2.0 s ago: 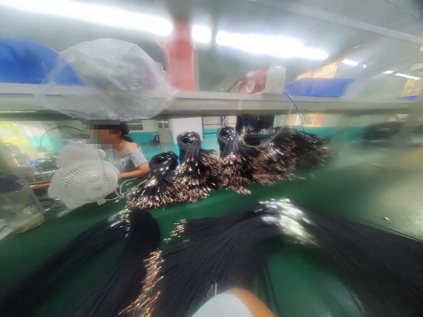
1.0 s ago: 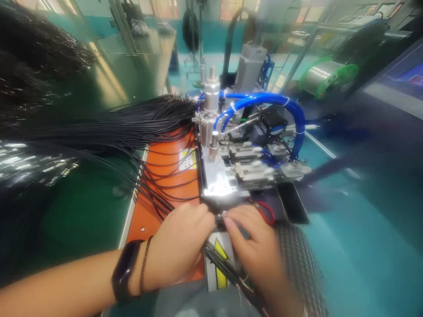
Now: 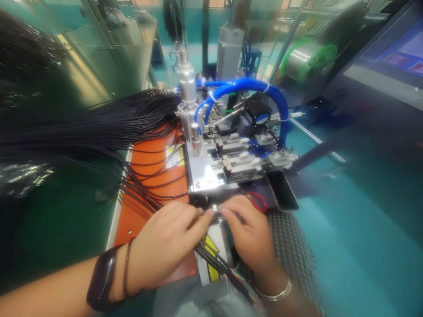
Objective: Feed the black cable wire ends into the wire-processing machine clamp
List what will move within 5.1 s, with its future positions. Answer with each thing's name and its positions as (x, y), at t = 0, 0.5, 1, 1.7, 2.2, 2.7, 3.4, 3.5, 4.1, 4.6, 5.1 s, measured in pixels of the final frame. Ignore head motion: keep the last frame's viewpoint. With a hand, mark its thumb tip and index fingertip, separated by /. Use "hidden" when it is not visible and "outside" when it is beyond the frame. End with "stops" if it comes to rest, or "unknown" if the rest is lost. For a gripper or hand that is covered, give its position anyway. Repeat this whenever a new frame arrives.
left hand: (194, 227)/(213, 213) (199, 231)/(217, 213) (194, 221)/(213, 212) (193, 221)/(208, 211) (193, 221)/(215, 209) (196, 225)/(214, 209) (192, 229)/(214, 210) (193, 231)/(214, 209) (194, 226)/(215, 209) (197, 225)/(216, 207) (192, 225)/(196, 227)

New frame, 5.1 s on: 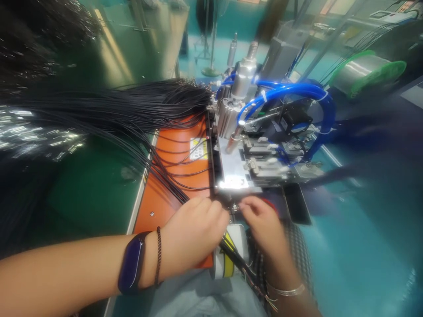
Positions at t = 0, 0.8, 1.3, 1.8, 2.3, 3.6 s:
bunch of black cables with stripped wire ends: (173, 188) (171, 199) (166, 188) (177, 193) (170, 193) (166, 187)
left hand: (213, 219)/(216, 221) (205, 229)/(213, 212) (203, 224)/(207, 222) (215, 216)/(215, 218) (227, 229)/(225, 225) (222, 218)/(220, 221)
right hand: (241, 203)/(239, 207) (242, 208)/(235, 210) (238, 265)/(228, 263) unknown

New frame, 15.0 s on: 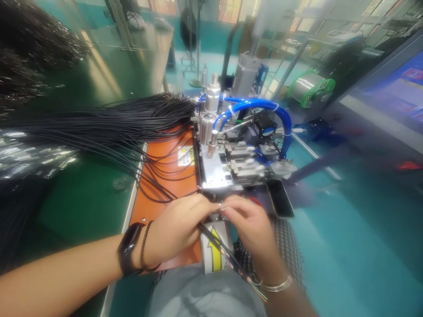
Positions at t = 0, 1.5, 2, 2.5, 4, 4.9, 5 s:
bunch of black cables with stripped wire ends: (160, 190) (163, 193) (167, 191) (165, 191) (159, 182) (160, 193) (160, 194)
left hand: (201, 216)/(221, 211) (204, 218)/(218, 210) (204, 218)/(219, 209) (202, 218)/(205, 219) (189, 211)/(193, 211) (209, 232)/(220, 225) (210, 229)/(223, 215)
right hand: (224, 208)/(220, 211) (225, 205)/(224, 210) (225, 201)/(221, 201) (223, 201)/(224, 209) (220, 241)/(210, 234) (216, 222)/(206, 217) (213, 217)/(212, 211)

